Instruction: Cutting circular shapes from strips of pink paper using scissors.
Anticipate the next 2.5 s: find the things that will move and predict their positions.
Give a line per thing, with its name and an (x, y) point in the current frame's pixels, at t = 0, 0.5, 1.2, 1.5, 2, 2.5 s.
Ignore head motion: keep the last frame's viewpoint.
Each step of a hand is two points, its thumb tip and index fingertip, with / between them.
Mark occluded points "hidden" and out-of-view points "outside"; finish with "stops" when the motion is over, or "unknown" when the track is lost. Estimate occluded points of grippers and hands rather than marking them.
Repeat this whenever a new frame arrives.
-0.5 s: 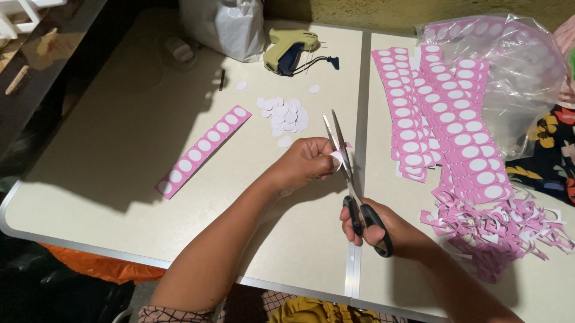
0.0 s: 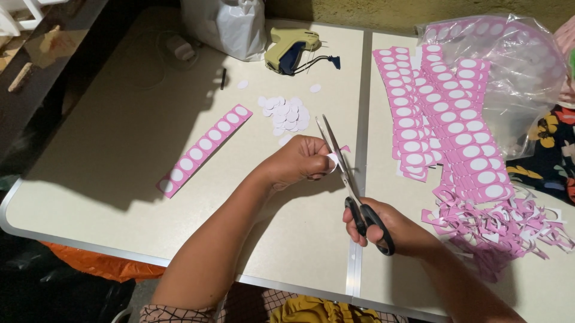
left hand: (333, 167)/(322, 167) (333, 161)/(327, 164) (345, 164)/(337, 166) (344, 166)/(335, 167) (339, 169)/(331, 169) (334, 171)/(328, 168)
right hand: (377, 232)/(348, 222) (371, 229)/(347, 219) (382, 229)/(339, 212) (380, 234)/(343, 213) (381, 237)/(351, 218) (378, 237)/(354, 219)

